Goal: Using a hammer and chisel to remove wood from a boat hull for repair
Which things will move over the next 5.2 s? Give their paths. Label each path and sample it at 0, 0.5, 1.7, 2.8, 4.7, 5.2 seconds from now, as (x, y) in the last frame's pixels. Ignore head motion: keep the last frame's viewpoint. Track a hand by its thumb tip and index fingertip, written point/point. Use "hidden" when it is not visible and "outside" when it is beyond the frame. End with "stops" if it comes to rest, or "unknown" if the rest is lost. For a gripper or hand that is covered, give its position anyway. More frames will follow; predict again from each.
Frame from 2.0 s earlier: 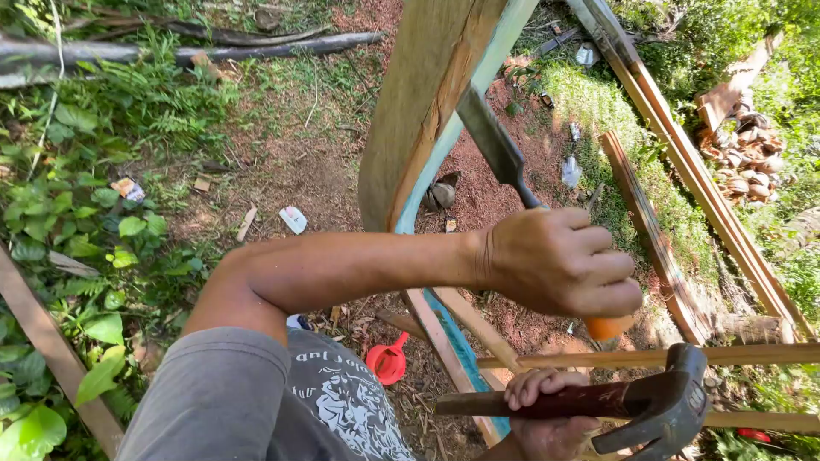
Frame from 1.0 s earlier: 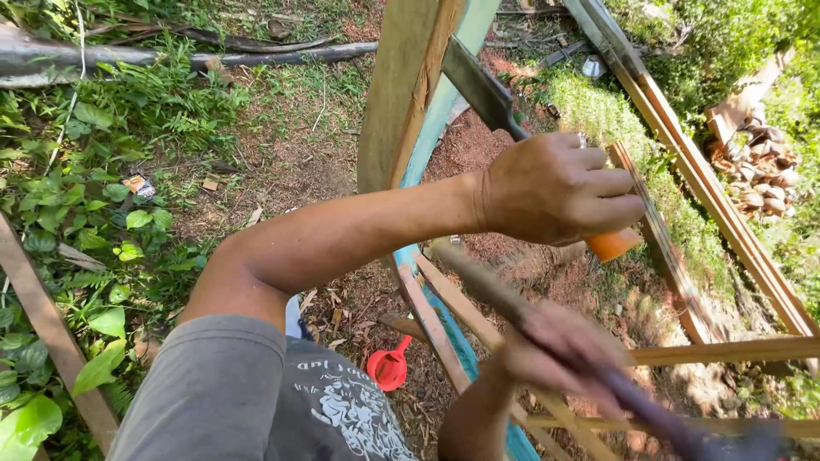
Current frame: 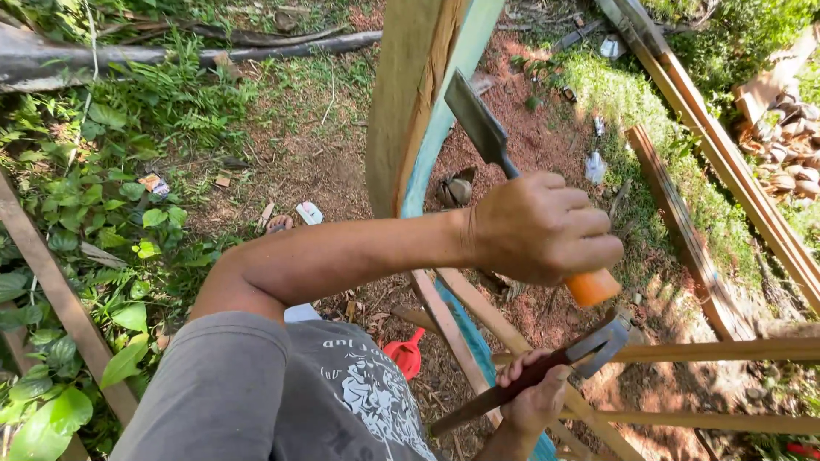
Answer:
chisel with orange handle: (514, 174) (500, 172) (486, 150) (528, 132) (559, 146) (516, 101)
claw hammer with dark red handle: (541, 369) (551, 378) (536, 295) (623, 426) (582, 302) (582, 277)
left hand: (617, 249)/(584, 251) (597, 246)/(569, 245) (574, 215)/(560, 211) (644, 200)/(624, 209) (572, 153)/(567, 190) (626, 160)/(599, 172)
right hand: (566, 371)/(529, 360) (572, 387)/(531, 373) (544, 307)/(504, 303) outside/(627, 410) (596, 330)/(559, 291) (573, 299)/(551, 283)

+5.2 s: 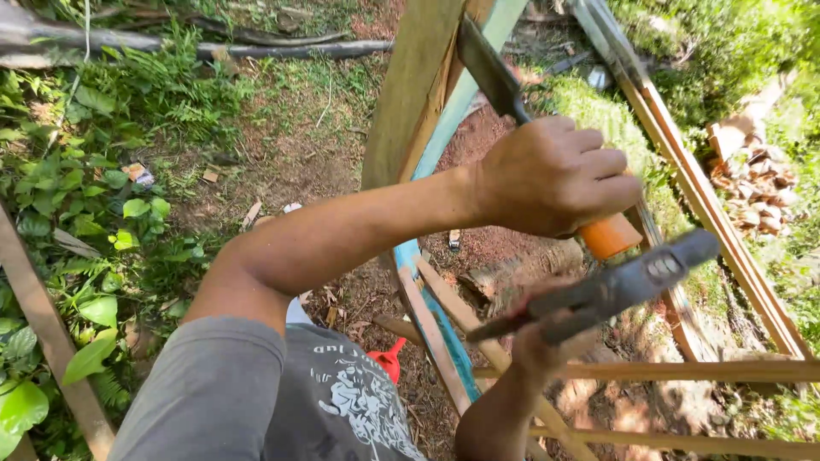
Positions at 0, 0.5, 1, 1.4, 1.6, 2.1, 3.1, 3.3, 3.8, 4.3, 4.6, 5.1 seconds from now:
chisel with orange handle: (527, 123) (492, 147) (517, 186) (509, 177) (511, 180) (512, 172) (457, 158) (490, 187) (488, 192) (482, 186) (470, 185) (499, 221)
claw hammer with dark red handle: (577, 295) (547, 314) (540, 364) (585, 403) (571, 402) (576, 394) (505, 368) (507, 375) (578, 441) (564, 433) (476, 332) (535, 383)
left hand: (626, 186)/(599, 196) (569, 232)/(516, 223) (602, 273)/(573, 267) (592, 255)/(569, 257) (591, 258)/(572, 258) (592, 242)/(577, 247) (529, 179)/(488, 186) (575, 269)/(549, 263) (565, 251)/(542, 254) (554, 252)/(537, 245) (533, 259)/(502, 256) (577, 291)/(560, 292)
right hand: (568, 315)/(546, 299) (543, 334)/(517, 325) (548, 377)/(518, 361) (572, 423)/(543, 384) (560, 430)/(538, 365) (581, 396)/(546, 349) (510, 378)/(476, 368) (514, 380)/(497, 364) outside/(595, 439) outside/(564, 428) (494, 343)/(454, 325) (522, 397)/(505, 373)

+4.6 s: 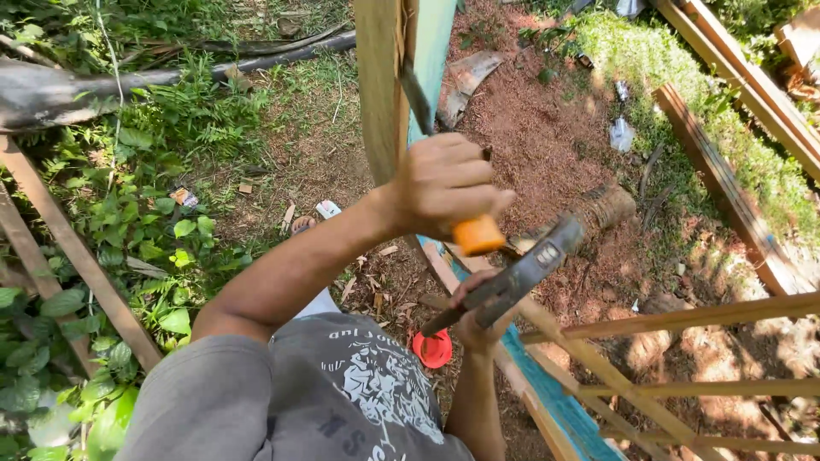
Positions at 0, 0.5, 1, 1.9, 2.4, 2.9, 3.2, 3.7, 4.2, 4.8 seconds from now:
chisel with orange handle: (432, 136) (469, 168) (445, 151) (443, 143) (428, 151) (472, 128) (470, 141) (477, 139) (476, 131) (476, 131)
claw hammer with dark red handle: (493, 292) (553, 334) (569, 364) (565, 377) (499, 313) (521, 325) (524, 328) (527, 327) (539, 333) (541, 308)
left hand: (509, 200)/(481, 204) (558, 226)/(545, 231) (528, 206)/(519, 209) (520, 203)/(508, 202) (490, 222)/(469, 217) (572, 198)/(546, 200) (561, 204)/(532, 208) (573, 196)/(547, 203) (578, 186)/(552, 195) (569, 190)/(564, 195)
right hand: (512, 300)/(472, 288) (539, 349)/(524, 328) (576, 400)/(545, 342) (573, 418)/(537, 346) (508, 310)/(474, 315) (532, 329)/(510, 319) (531, 336)/(511, 321) (531, 337)/(507, 326) (540, 348)/(511, 333) (561, 339)/(503, 298)

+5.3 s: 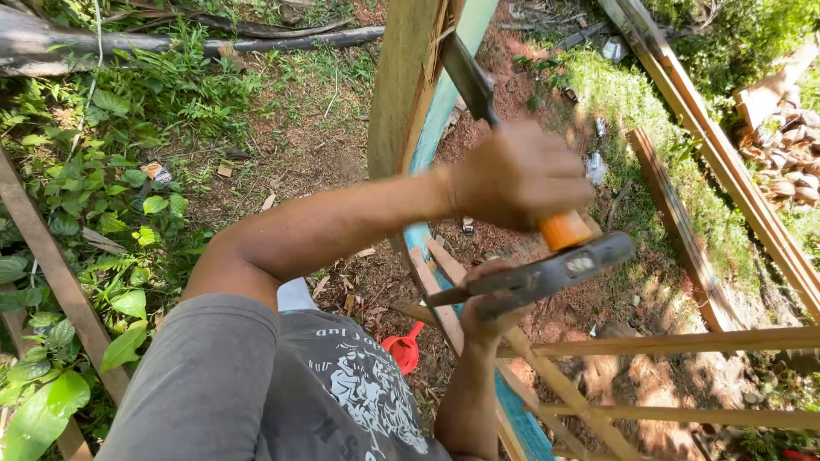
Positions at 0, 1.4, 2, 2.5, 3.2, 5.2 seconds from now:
chisel with orange handle: (497, 127) (509, 168) (485, 172) (488, 159) (484, 160) (472, 146)
claw hammer with dark red handle: (525, 279) (503, 333) (515, 336) (517, 339) (556, 371) (528, 290)
left hand: (576, 202)/(562, 202) (605, 243)/(573, 245) (559, 236)/(537, 242) (569, 220)/(551, 225) (562, 222)/(545, 227) (566, 221)/(532, 216)
right hand: (524, 307)/(494, 270) (508, 339)/(490, 329) (522, 344)/(499, 332) (520, 345)/(498, 334) (553, 400)/(521, 346) (542, 307)/(529, 283)

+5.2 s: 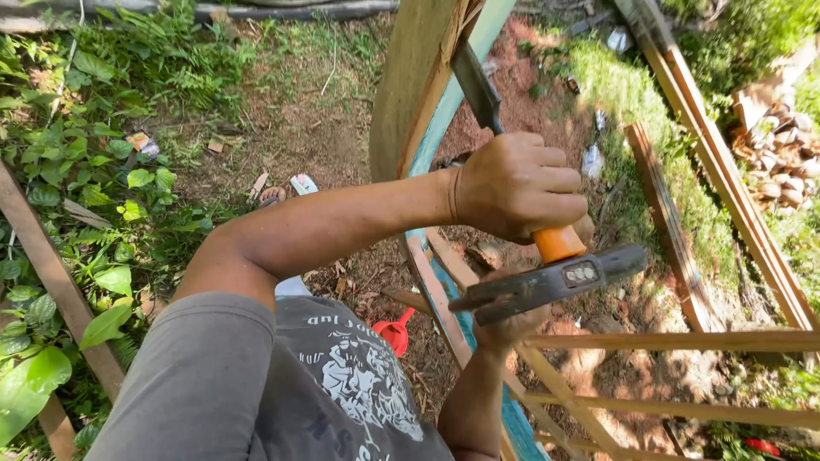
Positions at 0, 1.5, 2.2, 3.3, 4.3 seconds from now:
chisel with orange handle: (500, 133) (550, 105) (542, 105) (522, 89) (508, 140)
claw hammer with dark red handle: (538, 284) (537, 323) (611, 357) (550, 258) (543, 331)
left hand: (595, 218)/(558, 211) (657, 203)/(624, 202) (637, 195)/(615, 197) (610, 180)/(584, 173) (594, 213)/(572, 218)
right hand: (552, 302)/(539, 277) (537, 335)/(512, 316) (589, 353)/(552, 307) (537, 267)/(531, 255) (547, 339)/(516, 324)

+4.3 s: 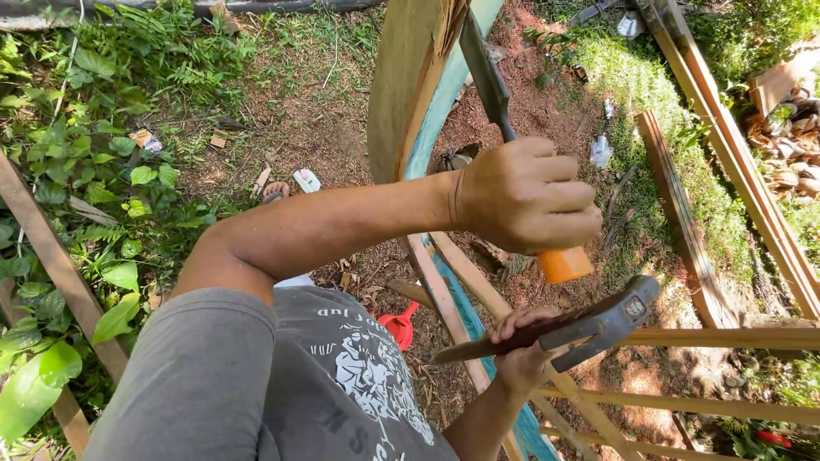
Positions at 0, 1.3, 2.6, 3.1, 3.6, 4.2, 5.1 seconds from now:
chisel with orange handle: (510, 137) (507, 96) (402, 59) outside outside (343, 1) outside
claw hammer with dark red handle: (548, 332) (541, 260) (339, 255) (224, 288) (118, 286) (60, 230) (18, 143)
left hand: (602, 214)/(578, 219) (586, 186)/(564, 182) (398, 133)/(364, 117) (292, 30)/outside (304, 65)/(272, 66) (251, 111)/(281, 92) (219, 19)/outside
right hand: (552, 340)/(521, 324) (512, 256)/(497, 260) (304, 282)/(259, 274) (233, 290)/(194, 272) (165, 302)/(131, 278) (59, 227)/(57, 211) outside/(47, 127)

